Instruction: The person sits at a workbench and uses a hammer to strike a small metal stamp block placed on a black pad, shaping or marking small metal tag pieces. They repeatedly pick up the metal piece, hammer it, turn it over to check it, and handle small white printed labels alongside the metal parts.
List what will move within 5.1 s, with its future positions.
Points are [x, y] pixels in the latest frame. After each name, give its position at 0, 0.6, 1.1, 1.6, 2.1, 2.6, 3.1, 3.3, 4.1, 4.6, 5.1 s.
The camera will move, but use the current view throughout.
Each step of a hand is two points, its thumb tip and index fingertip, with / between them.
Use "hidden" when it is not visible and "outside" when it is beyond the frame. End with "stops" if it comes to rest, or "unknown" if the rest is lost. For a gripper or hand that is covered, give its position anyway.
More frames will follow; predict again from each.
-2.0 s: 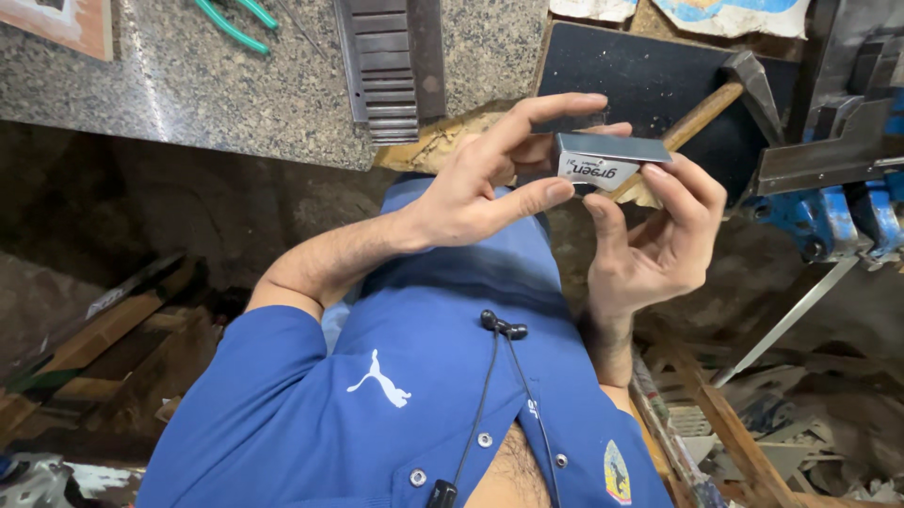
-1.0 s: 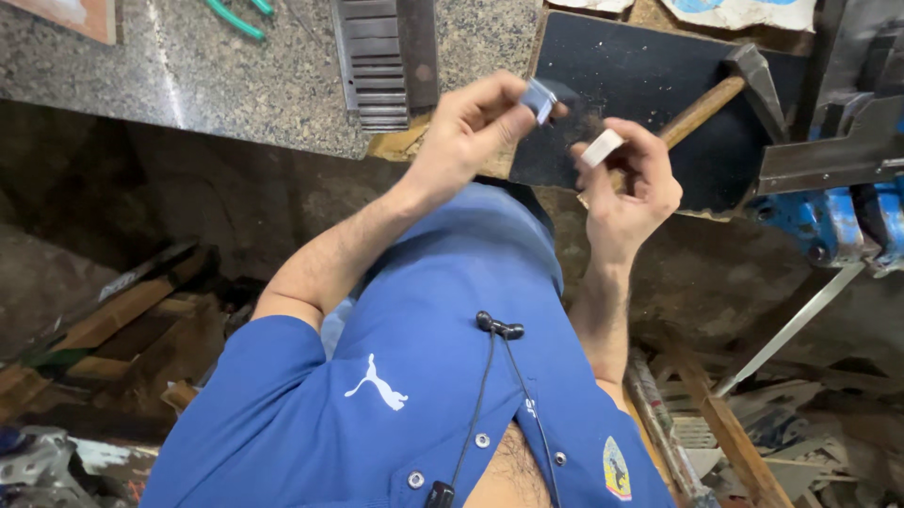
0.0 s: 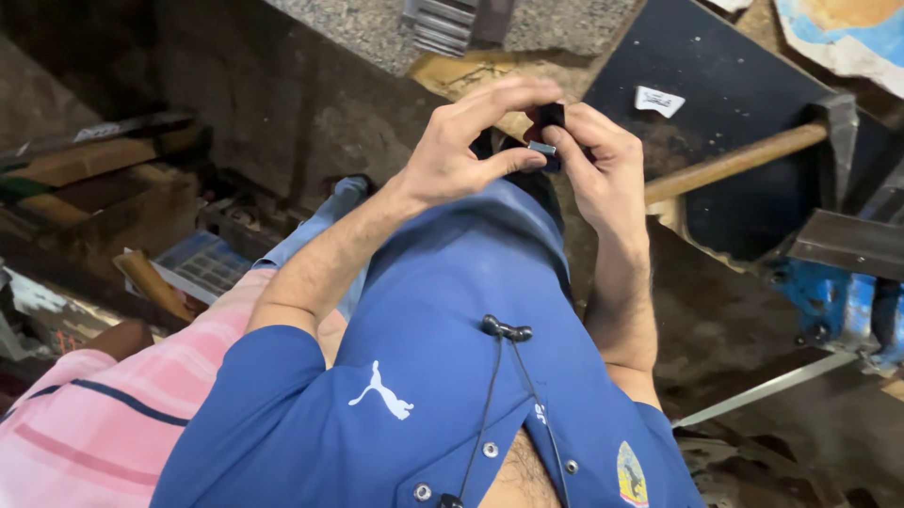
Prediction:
bent dark metal strip: [548, 137] [438, 52] [447, 63] [456, 73] [464, 71] [470, 74] [465, 76] [457, 68] [458, 72] stops
wooden-handled hammer: [749, 159] [748, 198] [516, 227] [504, 241] [485, 219] [497, 238] [515, 301] [527, 297] [518, 282] [505, 228] [505, 249]
left hand: [536, 160]/[543, 91] [438, 78]/[435, 23] [450, 85]/[450, 28] [455, 97]/[459, 39] [458, 100]/[460, 35] [459, 99]/[463, 35] [457, 88]/[463, 41] [453, 86]/[458, 37] [457, 92]/[464, 29] stops
right hand: [552, 129]/[538, 123] [699, 209]/[770, 214] [434, 274]/[483, 274] [422, 272]/[459, 276] [426, 272]/[446, 267] [423, 280]/[443, 282] [435, 302]/[467, 322] [438, 311]/[473, 326] [428, 291]/[469, 301] [441, 274]/[464, 277] [429, 272]/[460, 275]

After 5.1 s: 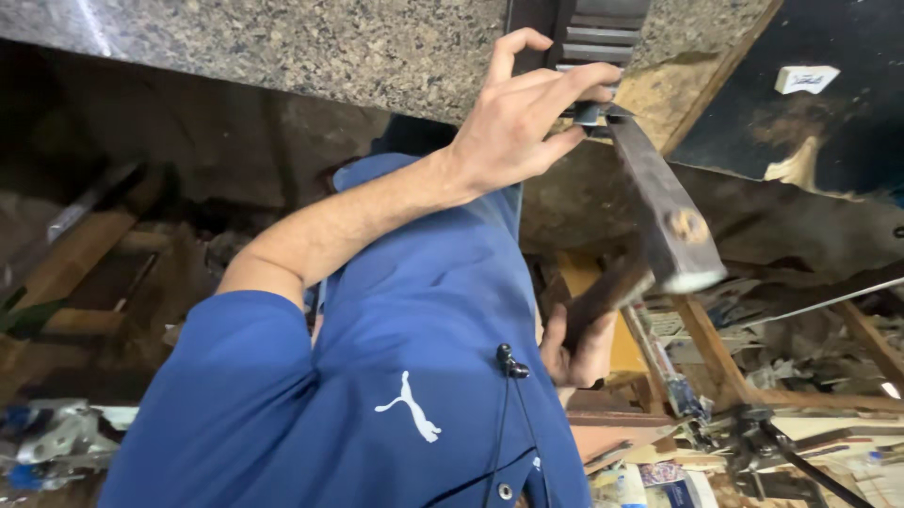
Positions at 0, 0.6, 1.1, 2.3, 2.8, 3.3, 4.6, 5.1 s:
bent dark metal strip: [596, 117] [597, 113] [673, 101] [864, 242] [860, 237] outside outside outside
white block with printed label: [805, 79] [805, 79] [805, 79] [903, 259] [865, 273] [868, 225] outside outside
wooden-handled hammer: [643, 261] [657, 248] [828, 152] [900, 142] stops
left hand: [582, 128]/[613, 77] [582, 122]/[616, 69] [646, 133]/[697, 79] [836, 250]/[901, 232] [795, 232]/[888, 233] [838, 229]/[876, 172] [892, 207]/outside outside
right hand: [560, 299]/[605, 299] [585, 292]/[626, 284] [770, 205]/[833, 193] [881, 257]/outside [843, 266]/outside [835, 261]/outside [885, 228]/outside outside

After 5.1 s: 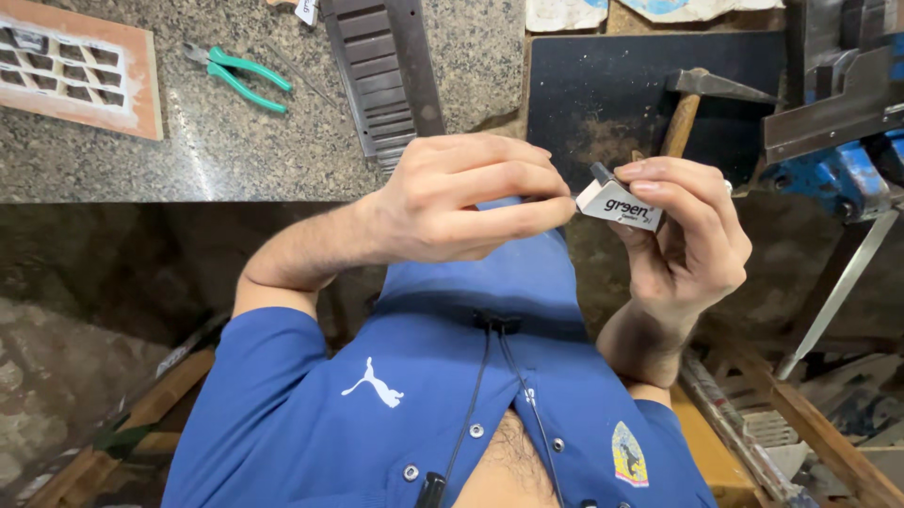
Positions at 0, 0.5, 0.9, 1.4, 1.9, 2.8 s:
bent dark metal strip: [599, 175] [589, 168] [574, 129] [576, 140] [581, 147] [627, 110]
white block with printed label: [621, 207] [610, 199] [597, 145] [584, 126] [594, 133] [619, 96]
left hand: [533, 205]/[565, 204] [524, 201]/[558, 201] [534, 163]/[549, 153] [551, 145]/[556, 132] [571, 147]/[580, 131] [605, 122]/[603, 110]
right hand: [598, 204]/[638, 181] [595, 195]/[625, 175] [599, 154]/[632, 114] [599, 122]/[595, 117] [626, 122]/[610, 116] [669, 134]/[646, 115]

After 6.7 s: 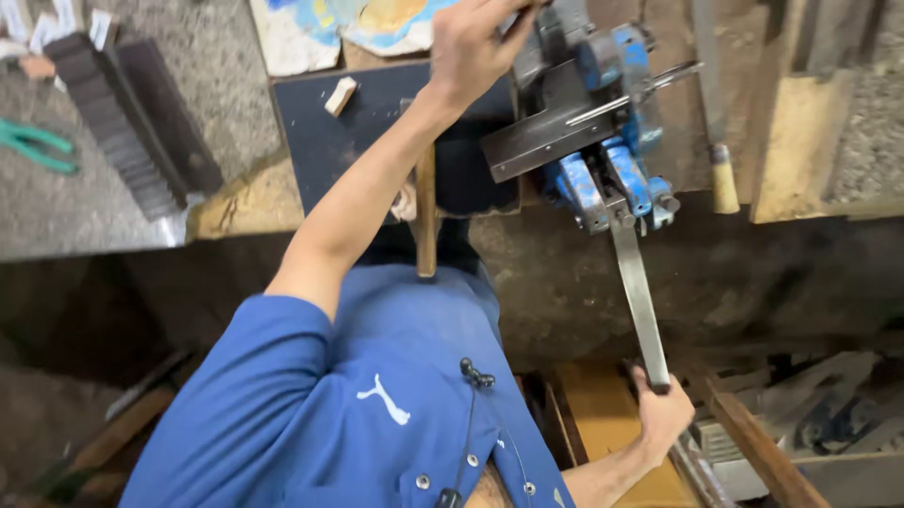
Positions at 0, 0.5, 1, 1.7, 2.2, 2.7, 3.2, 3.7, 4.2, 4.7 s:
bent dark metal strip: [534, 8] [441, 169] [267, 156] [197, 162] [196, 177] [219, 192] [226, 201] [250, 180] [279, 175] [288, 170]
white block with printed label: [340, 96] [340, 96] [340, 96] [214, 204] [135, 208] [141, 242] [155, 228] [135, 225] [182, 217] [193, 214]
left hand: [541, 1]/outside [392, 167]/[398, 153] [250, 159]/[263, 134] [189, 179]/[200, 162] [192, 199]/[202, 187] [217, 216]/[216, 204] [221, 221]/[225, 211] [240, 203]/[253, 187] [269, 196]/[285, 180] [279, 194]/[293, 181]
right hand: [635, 370]/[654, 373] [451, 192]/[452, 139] [374, 108]/[354, 69] [259, 212]/[265, 192] [231, 221]/[193, 198] [227, 236]/[207, 213] [247, 226]/[218, 210] [240, 226]/[209, 209] [271, 212]/[251, 194] [282, 214]/[268, 198]

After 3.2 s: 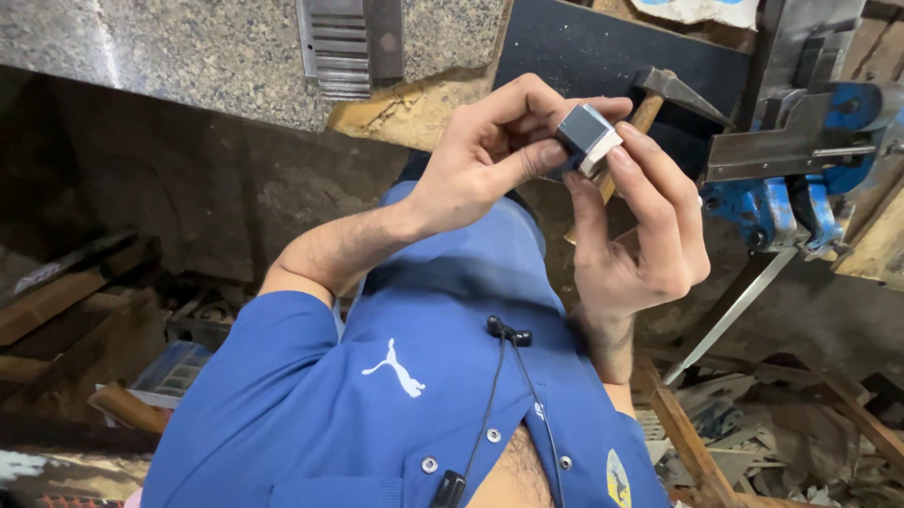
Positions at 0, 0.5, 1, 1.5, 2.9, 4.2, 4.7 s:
bent dark metal strip: [581, 133] [579, 113] [588, 115] [595, 114] [608, 136] [582, 64] [620, 85]
white block with printed label: [600, 152] [598, 145] [618, 148] [633, 149] [641, 162] [584, 125] [587, 130]
wooden-handled hammer: [638, 124] [638, 124] [638, 124] [638, 124] [638, 124] [638, 124] [624, 160]
left hand: [559, 152]/[565, 141] [558, 134]/[566, 120] [570, 134]/[582, 121] [575, 135]/[585, 125] [590, 151]/[604, 137] [569, 77]/[574, 59] [590, 102]/[593, 89]
right hand: [573, 164]/[617, 147] [571, 162]/[615, 144] [583, 155]/[634, 139] [589, 160]/[642, 148] [581, 182]/[653, 143] [564, 136]/[587, 107] [598, 168]/[610, 143]

